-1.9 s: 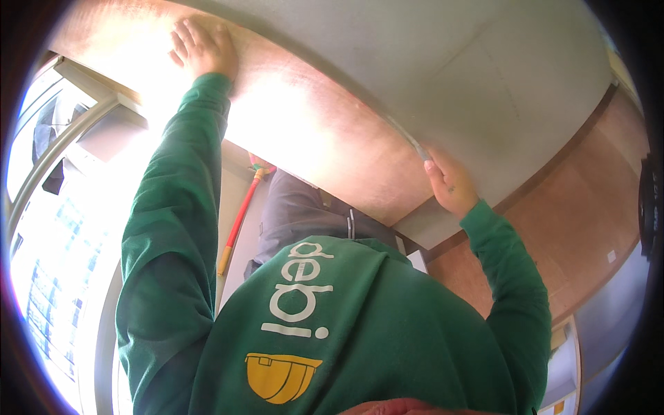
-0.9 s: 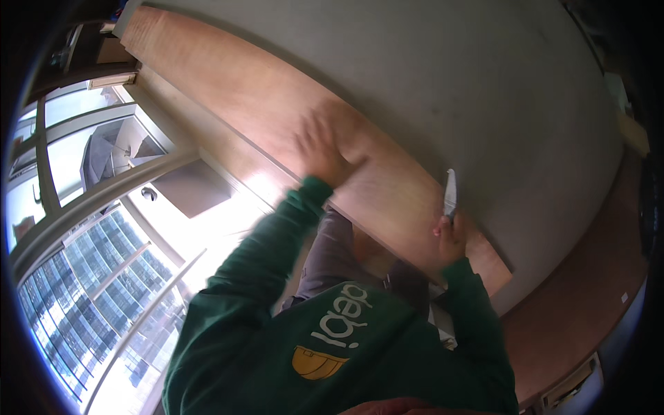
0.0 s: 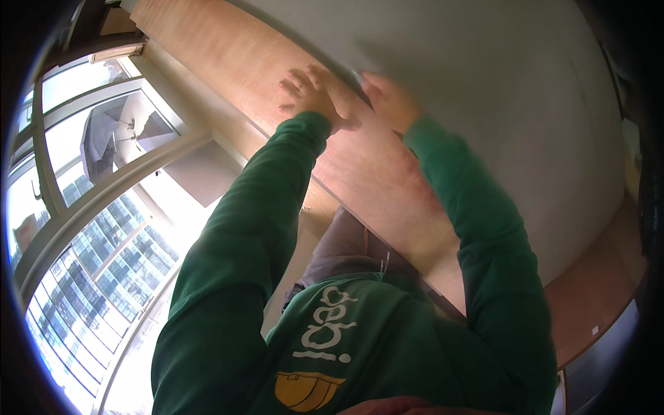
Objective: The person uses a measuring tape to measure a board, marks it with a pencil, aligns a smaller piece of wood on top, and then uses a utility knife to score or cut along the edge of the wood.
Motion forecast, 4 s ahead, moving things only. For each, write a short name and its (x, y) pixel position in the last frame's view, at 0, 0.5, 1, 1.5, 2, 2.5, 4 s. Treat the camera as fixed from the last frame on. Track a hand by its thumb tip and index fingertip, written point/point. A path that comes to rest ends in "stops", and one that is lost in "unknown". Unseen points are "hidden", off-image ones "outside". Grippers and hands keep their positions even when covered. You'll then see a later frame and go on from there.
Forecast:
utility knife with silver blade: (361, 80) (343, 83) (440, 179) (314, 49) (453, 201) (363, 90) (447, 177)
left hand: (356, 127)/(306, 68) (355, 126)/(304, 66) (352, 126)/(304, 66) (358, 125)/(311, 64) (352, 121)/(304, 62) (355, 124)/(307, 65) (364, 126)/(318, 64)
right hand: (369, 85)/(363, 76) (349, 91)/(345, 85) (454, 191)/(451, 180) (320, 51)/(321, 55) (460, 208)/(458, 197) (372, 97)/(375, 106) (457, 186)/(453, 182)

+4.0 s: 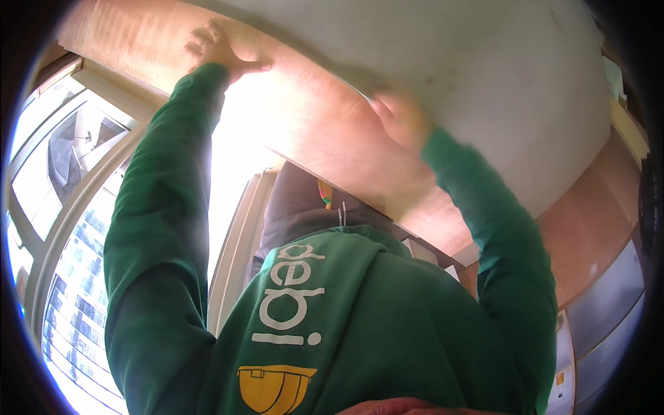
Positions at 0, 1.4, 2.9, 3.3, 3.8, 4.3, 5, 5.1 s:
utility knife with silver blade: (364, 95) (295, 71) (214, 14) outside outside (265, 34) (278, 28) (280, 27)
left hand: (265, 65)/(208, 22) (165, 27)/(127, 12) (161, 32)/(131, 15) (163, 29)/(135, 13) (168, 27)/(135, 9) (165, 27)/(134, 10) (168, 24)/(134, 6) (169, 16)/outside
right hand: (375, 102)/(376, 100) (295, 83)/(292, 82) (217, 16)/(223, 14) outside outside (269, 34)/(277, 32) outside outside

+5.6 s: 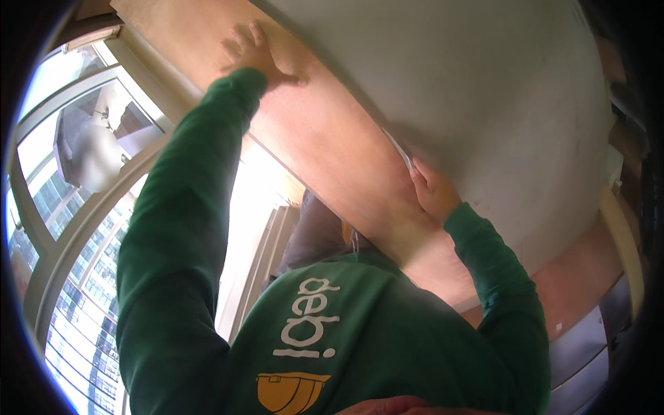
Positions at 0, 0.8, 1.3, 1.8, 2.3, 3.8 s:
utility knife with silver blade: (406, 159) (419, 166) (430, 179) (431, 175) (429, 176) (375, 129)
left hand: (299, 80)/(254, 20) (312, 90)/(268, 25) (316, 87)/(271, 21) unknown
right hand: (416, 175)/(416, 159) (425, 177)/(422, 165) (437, 193)/(434, 180) (441, 187)/(438, 172) (438, 188)/(434, 175) (359, 147)/(362, 149)

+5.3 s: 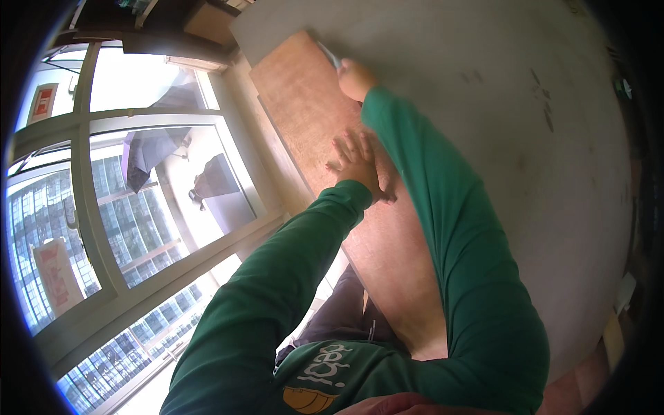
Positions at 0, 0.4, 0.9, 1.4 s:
utility knife with silver blade: (334, 59) (332, 61) (381, 122) (455, 259)
right hand: (340, 65)/(341, 67) (336, 66)/(336, 67) (384, 139)/(384, 140) (457, 268)/(454, 261)

